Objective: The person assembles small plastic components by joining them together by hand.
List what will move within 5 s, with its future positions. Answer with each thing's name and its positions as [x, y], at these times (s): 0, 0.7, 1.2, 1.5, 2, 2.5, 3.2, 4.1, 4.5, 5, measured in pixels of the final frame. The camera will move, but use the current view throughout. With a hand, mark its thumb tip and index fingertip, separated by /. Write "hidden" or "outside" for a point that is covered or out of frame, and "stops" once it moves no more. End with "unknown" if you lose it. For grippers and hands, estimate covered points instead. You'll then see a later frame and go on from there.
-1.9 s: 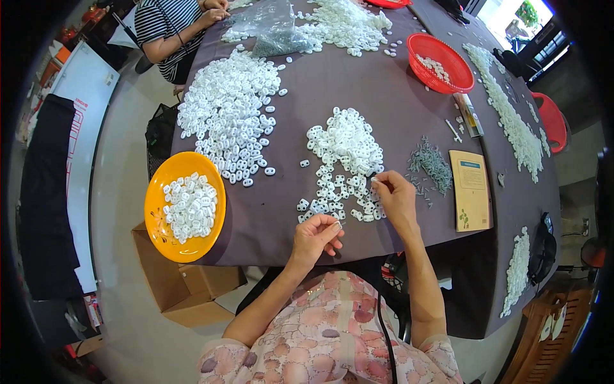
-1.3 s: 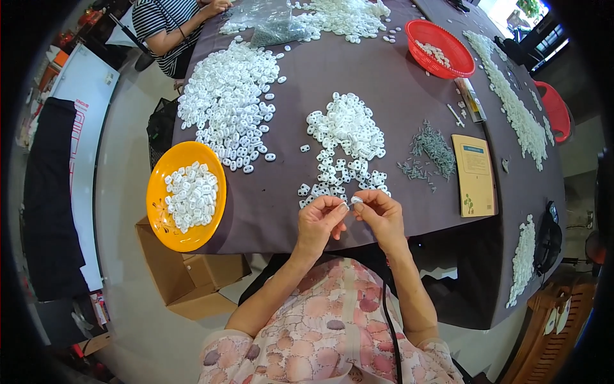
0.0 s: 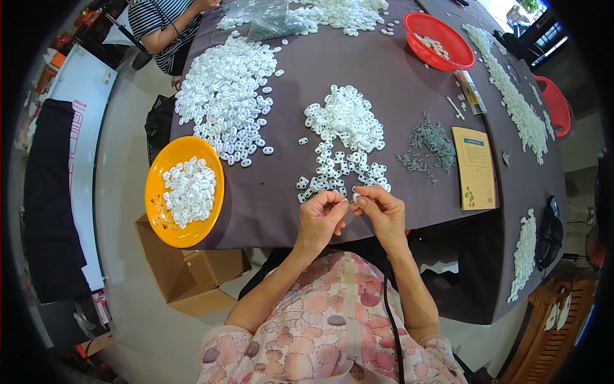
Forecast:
small white plastic insert: [346, 201] [348, 200] [347, 199] [348, 201] hidden hidden [339, 204] [260, 191] [263, 190] hidden
white oval plastic shell: [356, 197] [353, 197] [350, 198] [351, 201] hidden hidden [341, 203] [262, 190] [264, 188] hidden
left hand: [346, 201]/[346, 202] [347, 202]/[347, 202] [345, 200]/[347, 199] [344, 203]/[346, 200] [346, 209]/[348, 203] [344, 211]/[346, 208] [337, 203]/[337, 206] [250, 192]/[252, 192] [257, 190]/[259, 191] [195, 192]/[200, 201]
right hand: [360, 200]/[355, 189] [355, 201]/[352, 191] [353, 203]/[350, 195] [352, 206]/[350, 195] [358, 213]/[353, 205] [358, 215]/[352, 209] [388, 195]/[387, 188] [377, 178]/[376, 175] [374, 179]/[371, 178] [374, 180]/[378, 180]

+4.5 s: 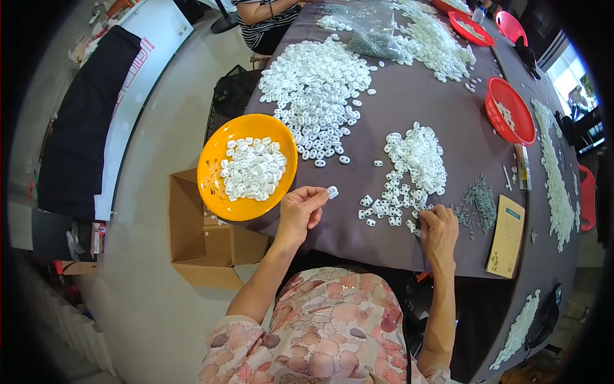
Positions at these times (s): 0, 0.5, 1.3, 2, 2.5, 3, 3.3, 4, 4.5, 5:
left hand: [326, 191]/[326, 193] [261, 170]/[261, 180] [414, 195]/[412, 191] [411, 203]/[412, 199] [418, 203]/[415, 198] [393, 185]/[391, 181] [401, 200]/[400, 193] [407, 202]/[411, 196] [411, 211]/[414, 205] [408, 213]/[412, 209]
right hand: [425, 218]/[424, 217] [425, 220]/[429, 220] [435, 240]/[438, 241] [435, 239]/[437, 238] [434, 239]/[437, 239] [436, 238]/[437, 237] [435, 239]/[436, 237] [435, 239]/[436, 237] [436, 239]/[436, 237] [443, 240]/[445, 238]

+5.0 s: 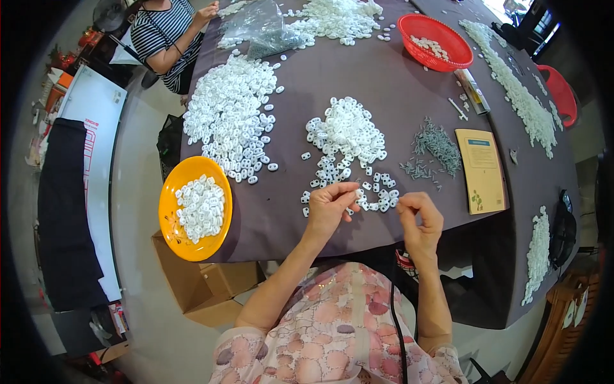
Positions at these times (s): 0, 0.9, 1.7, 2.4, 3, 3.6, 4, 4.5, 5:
small white plastic insert: [360, 193] [365, 214] [353, 216] [355, 219] [354, 218] [356, 221] [342, 217] [327, 214] [338, 208]
white oval plastic shell: hidden hidden hidden hidden hidden hidden hidden [347, 175] [359, 181]
left hand: [355, 192]/[359, 186] [359, 214]/[363, 207] [350, 217]/[351, 212] [352, 221]/[356, 211] [354, 220]/[357, 208] [353, 221]/[356, 221] [350, 218]/[352, 217] [323, 212]/[324, 212] [335, 208]/[335, 208]
right hand: [400, 205]/[400, 203] [371, 207]/[369, 209] [365, 220]/[361, 214] [367, 222]/[359, 216] [366, 221]/[360, 214] [366, 223]/[362, 219] [360, 219]/[356, 214] [349, 182]/[347, 171] [361, 182]/[358, 173]

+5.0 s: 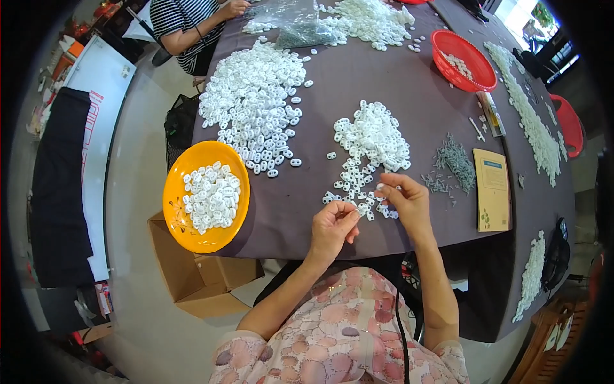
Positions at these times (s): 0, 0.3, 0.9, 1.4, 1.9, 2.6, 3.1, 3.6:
white oval plastic shell: [381, 187] [375, 202] [373, 208] [365, 208] [372, 214] hidden hidden hidden
left hand: [356, 212]/[356, 212] [362, 214]/[361, 213] [362, 215]/[362, 214] [363, 213]/[361, 213] [363, 218]/[366, 215] [369, 228]/[373, 221] [370, 232]/[374, 227] [369, 232]/[373, 229]
right hand: [383, 188]/[381, 179] [379, 206]/[379, 194] [377, 211]/[376, 200] [371, 214]/[370, 205] [374, 220]/[373, 211] [383, 235]/[380, 226] stops

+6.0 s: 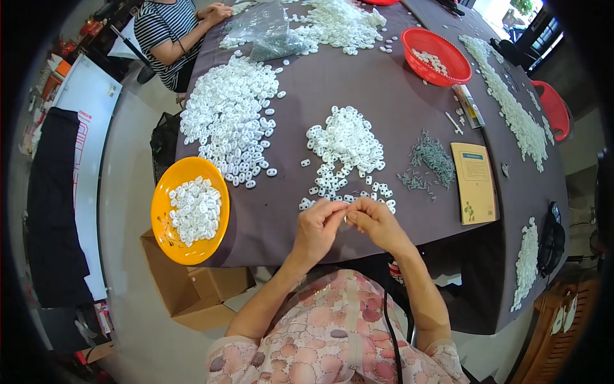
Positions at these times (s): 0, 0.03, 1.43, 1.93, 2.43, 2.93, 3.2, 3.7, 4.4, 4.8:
left hand: [339, 212]/[342, 207] [343, 214]/[346, 209] [354, 213]/[354, 218] [354, 212]/[350, 214] [351, 196]/[349, 194] [364, 186]/[365, 177] [364, 186]/[363, 176] [362, 173]/[365, 168] [362, 186]/[364, 186] [356, 215]/[360, 207]
right hand: [352, 213]/[351, 217] [352, 214]/[351, 219] [363, 214]/[361, 218] [363, 211]/[365, 212] [404, 200]/[404, 198] [404, 201]/[404, 198] [404, 202]/[404, 199] [402, 201]/[403, 198] [402, 202]/[403, 197] [376, 216]/[375, 213]

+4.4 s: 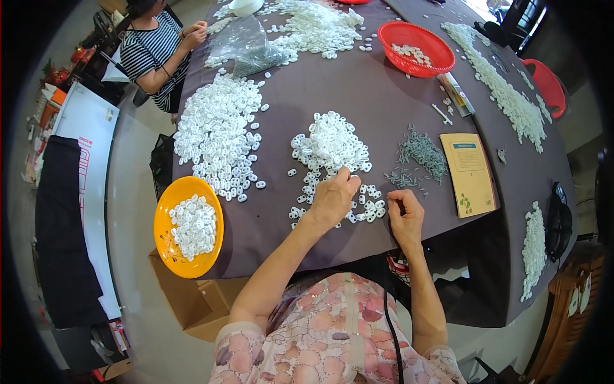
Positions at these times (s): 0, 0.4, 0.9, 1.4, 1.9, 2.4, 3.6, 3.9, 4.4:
small white plastic insert: hidden [349, 215] [343, 226] [343, 225] [343, 225] [343, 225] [338, 223] stops
left hand: [351, 189]/[353, 188] [346, 218]/[350, 210] [340, 225]/[343, 217] [341, 225]/[344, 219] [340, 223]/[343, 218] [340, 223]/[343, 219] [334, 223]/[335, 219] stops
right hand: [393, 201]/[393, 196] [366, 218]/[364, 215] [351, 230]/[349, 227] [350, 229]/[348, 226] [351, 229]/[348, 226] [350, 229]/[348, 225] [360, 182]/[359, 176] [358, 182]/[357, 177] [356, 188]/[355, 185]

